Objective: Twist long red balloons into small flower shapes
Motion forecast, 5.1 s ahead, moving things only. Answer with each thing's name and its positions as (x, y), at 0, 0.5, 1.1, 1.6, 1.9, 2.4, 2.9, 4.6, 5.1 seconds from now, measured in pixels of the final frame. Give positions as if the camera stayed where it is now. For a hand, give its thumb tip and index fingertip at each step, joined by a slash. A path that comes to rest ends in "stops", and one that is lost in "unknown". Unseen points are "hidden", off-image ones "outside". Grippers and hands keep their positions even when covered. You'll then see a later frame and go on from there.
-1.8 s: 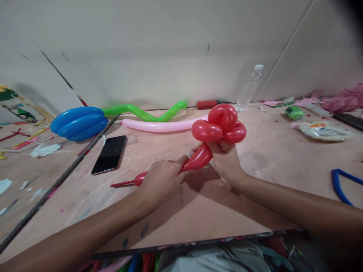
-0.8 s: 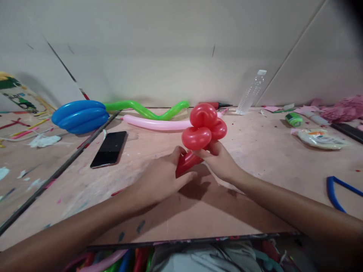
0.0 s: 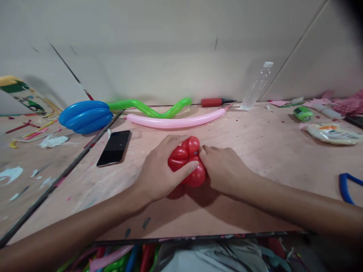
red twisted balloon flower: (188, 160) (178, 161) (177, 158) (186, 156) (185, 171) (187, 156) (189, 159) (212, 197) (208, 195)
left hand: (194, 159)/(191, 139) (173, 153)/(173, 142) (176, 159)/(172, 145) unknown
right hand: (207, 164)/(201, 160) (198, 174)/(184, 153) (188, 180)/(181, 145) (203, 166)/(189, 143) (207, 169)/(188, 157) (209, 165)/(196, 141) (207, 164)/(195, 143) unknown

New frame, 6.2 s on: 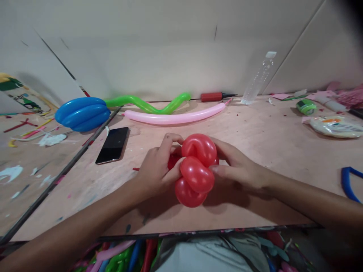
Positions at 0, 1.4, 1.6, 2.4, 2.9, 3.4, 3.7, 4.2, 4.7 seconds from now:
red twisted balloon flower: (195, 168) (183, 144) (187, 146) (182, 140) (186, 165) (189, 164) (189, 162) (189, 163) (197, 152)
left hand: (186, 162)/(184, 144) (179, 146)/(175, 145) (183, 152)/(177, 147) (180, 135)/(178, 139) (179, 132)/(186, 138) (188, 142)/(183, 142) (189, 150)/(184, 142) (188, 152)/(187, 145) (192, 152)/(188, 148)
right hand: (205, 168)/(192, 146) (200, 134)/(199, 149) (205, 137)/(204, 153) (195, 153)/(200, 147) (200, 168)/(176, 164) (199, 169)/(181, 165) (199, 169)/(180, 167) (191, 178)/(185, 153) unknown

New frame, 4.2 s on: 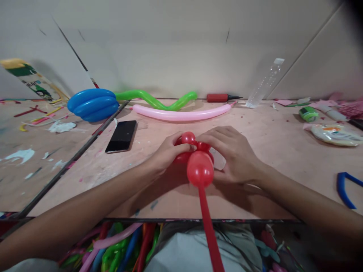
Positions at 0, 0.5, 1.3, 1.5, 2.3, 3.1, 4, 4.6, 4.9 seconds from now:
red twisted balloon flower: (196, 157) (205, 147) (204, 139) (206, 130) (198, 137) (190, 135) (196, 142) (202, 141) (200, 144)
left hand: (196, 147)/(195, 141) (200, 147)/(195, 144) (201, 145)/(193, 131) (199, 140)/(190, 135) (185, 139)/(189, 142) (192, 138)/(182, 121) (198, 148)/(195, 137) (201, 151)/(194, 134) (195, 137)/(192, 134)

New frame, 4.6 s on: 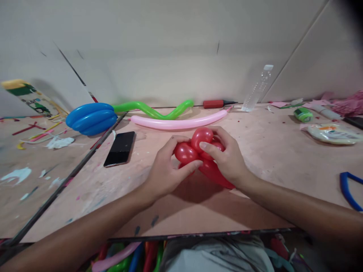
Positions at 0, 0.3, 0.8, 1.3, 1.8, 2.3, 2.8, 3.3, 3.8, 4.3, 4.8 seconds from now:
red twisted balloon flower: (200, 150) (198, 153) (189, 148) (191, 147) (191, 149) (192, 150) (185, 144) (180, 143) (164, 154) (159, 156) (160, 155)
left hand: (199, 160)/(191, 143) (192, 147)/(189, 143) (186, 144)/(179, 138) (190, 147)/(185, 150) (192, 153)/(183, 150) (194, 154)/(183, 149) (186, 145)/(177, 146) (201, 176)/(217, 158) (193, 170)/(195, 168) (194, 179)/(191, 179) (190, 177)/(191, 178)
right hand: (198, 145)/(200, 136) (202, 148)/(202, 133) (191, 154)/(193, 135) (193, 168)/(197, 171) (192, 164)/(196, 174) (193, 164)/(197, 174) (192, 166)/(197, 173) (201, 164)/(200, 170) (209, 179)/(209, 181) (198, 189)/(209, 193) (198, 192)/(201, 194)

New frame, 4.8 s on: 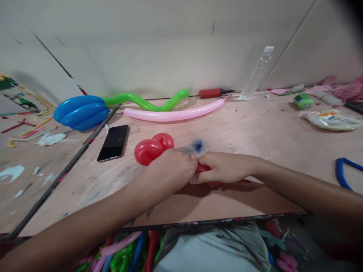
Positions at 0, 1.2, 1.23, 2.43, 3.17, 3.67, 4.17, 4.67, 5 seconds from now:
red twisted balloon flower: (154, 148) (156, 151) (156, 151) (171, 190) (179, 131) (178, 136) (188, 130) (193, 138) (197, 139)
right hand: (192, 183)/(196, 184) (208, 182)/(217, 187) (209, 182)/(217, 188) (211, 148)/(200, 143) (217, 138)/(219, 133) (208, 145)/(208, 139) (214, 132)/(212, 117) (200, 152)/(197, 120) (209, 142)/(199, 127)

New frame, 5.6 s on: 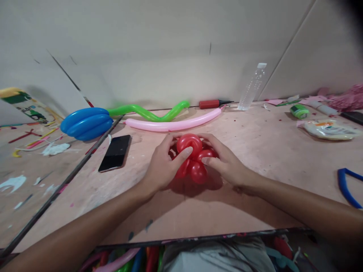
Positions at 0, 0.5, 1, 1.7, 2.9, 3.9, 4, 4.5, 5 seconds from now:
red twisted balloon flower: (193, 157) (192, 153) (192, 153) (192, 159) (195, 153) (200, 148) (200, 147) (198, 147) (201, 150)
left hand: (192, 146)/(187, 138) (187, 143)/(183, 139) (188, 149)/(180, 136) (194, 157)/(191, 148) (192, 157)/(189, 130) (194, 165)/(193, 151) (192, 166)/(197, 151) (186, 160)/(190, 145) (193, 160)/(189, 141)
right hand: (203, 158)/(192, 138) (199, 146)/(198, 143) (198, 165)/(195, 145) (195, 177)/(189, 147) (200, 155)/(199, 140) (202, 142)/(204, 140) (201, 142)/(204, 140) (205, 146)/(207, 131) (202, 150)/(205, 141)

